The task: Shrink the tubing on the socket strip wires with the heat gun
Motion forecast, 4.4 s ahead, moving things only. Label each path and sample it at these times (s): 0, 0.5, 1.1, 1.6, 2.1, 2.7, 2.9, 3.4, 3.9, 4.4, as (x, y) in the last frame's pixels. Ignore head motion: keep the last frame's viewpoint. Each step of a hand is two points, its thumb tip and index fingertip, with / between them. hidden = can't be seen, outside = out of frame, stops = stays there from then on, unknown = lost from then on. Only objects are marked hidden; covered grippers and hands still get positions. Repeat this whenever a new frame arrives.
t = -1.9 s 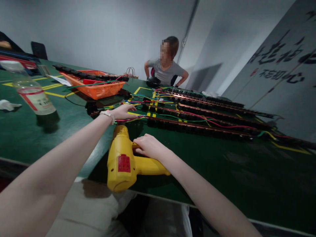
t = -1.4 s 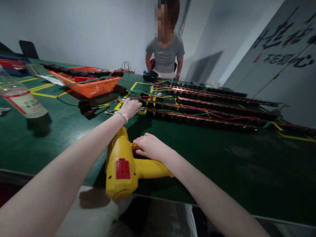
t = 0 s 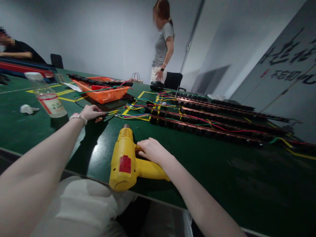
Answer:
yellow heat gun: (127, 163) (127, 163) (127, 163) (127, 166) (140, 166) (132, 164) (132, 165) (146, 165) (152, 165) (134, 169)
black socket module with short wires: hidden (93, 119) (115, 115) (118, 119) (121, 122) (122, 125) (121, 125) (122, 124) (124, 124) (125, 125)
right hand: (138, 152)/(139, 151) (138, 153)/(139, 150) (138, 152)/(139, 150) (138, 154)/(139, 153) (147, 154)/(148, 154) (141, 153)/(142, 152) (141, 153)/(143, 153) (151, 153)/(152, 153) (158, 154)/(159, 155) (143, 156)/(145, 155)

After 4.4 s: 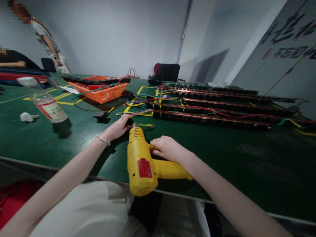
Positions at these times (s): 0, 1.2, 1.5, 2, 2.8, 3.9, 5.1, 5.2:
yellow heat gun: (144, 165) (163, 155) (142, 165) (144, 162) (161, 155) (159, 150) (156, 150) (159, 150)
right hand: (152, 151)/(153, 151) (168, 146)/(170, 147) (149, 151)/(151, 149) (151, 149)/(153, 148) (166, 145)/(167, 146) (165, 141)/(166, 142) (162, 142)/(163, 142) (165, 142)/(165, 142)

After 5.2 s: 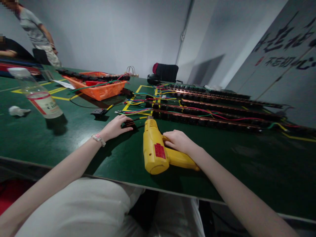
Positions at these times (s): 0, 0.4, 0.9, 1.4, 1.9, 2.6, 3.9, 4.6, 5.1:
yellow heat gun: (158, 149) (157, 150) (143, 155) (154, 146) (146, 153) (141, 151) (143, 157) (156, 147) (144, 154)
right hand: (164, 141)/(164, 141) (163, 142)/(164, 142) (152, 146)/(153, 144) (162, 139)/(162, 139) (155, 144)/(156, 142) (150, 142)/(152, 141) (150, 147)/(151, 144) (162, 140)/(163, 139) (150, 145)/(152, 143)

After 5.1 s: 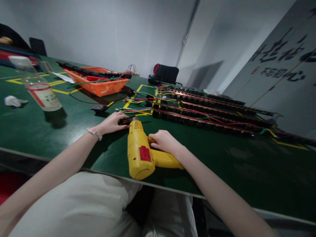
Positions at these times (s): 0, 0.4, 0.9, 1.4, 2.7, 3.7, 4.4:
yellow heat gun: (143, 152) (146, 147) (155, 145) (147, 151) (158, 146) (143, 153) (154, 146)
right hand: (150, 144)/(151, 142) (152, 140)/(154, 139) (161, 138)/(162, 137) (153, 142)/(154, 140) (162, 140)/(163, 139) (149, 144)/(150, 142) (160, 140)/(162, 139)

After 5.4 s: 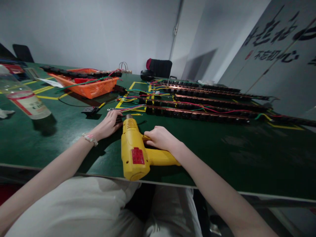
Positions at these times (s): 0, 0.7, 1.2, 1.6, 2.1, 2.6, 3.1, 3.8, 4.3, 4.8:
yellow heat gun: (137, 153) (141, 145) (135, 154) (138, 146) (140, 149) (134, 158) (139, 145) (134, 157) (134, 156) (137, 150)

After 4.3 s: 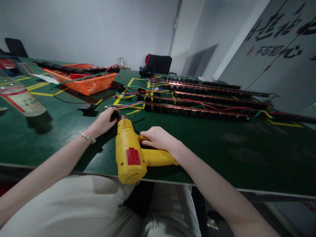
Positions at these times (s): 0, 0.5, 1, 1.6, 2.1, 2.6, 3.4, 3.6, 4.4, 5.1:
yellow heat gun: (133, 154) (136, 148) (138, 147) (130, 155) (135, 147) (140, 141) (140, 141) (141, 141) (156, 156) (153, 156)
black socket module with short wires: (115, 116) (112, 115) (112, 115) (114, 116) (112, 115) (113, 114) (115, 110) stops
black socket module with short wires: (87, 108) (87, 108) (87, 108) (87, 108) (87, 108) (87, 108) (87, 108) (88, 107) (121, 118) (124, 119)
left hand: (117, 119)/(120, 113) (118, 119)/(118, 113) (118, 118)/(117, 112) (116, 120)/(119, 113) (118, 119)/(117, 113) (116, 117)/(118, 108) (110, 112)/(114, 109) (102, 111)/(100, 106) (127, 121)/(127, 110) (128, 123)/(127, 118)
right hand: (141, 142)/(144, 140) (144, 138)/(147, 137) (146, 137)/(148, 135) (139, 143)/(142, 140) (144, 138)/(147, 137) (149, 134)/(151, 133) (149, 134)/(151, 133) (149, 134)/(151, 133) (161, 145)/(162, 145) (159, 145)/(162, 145)

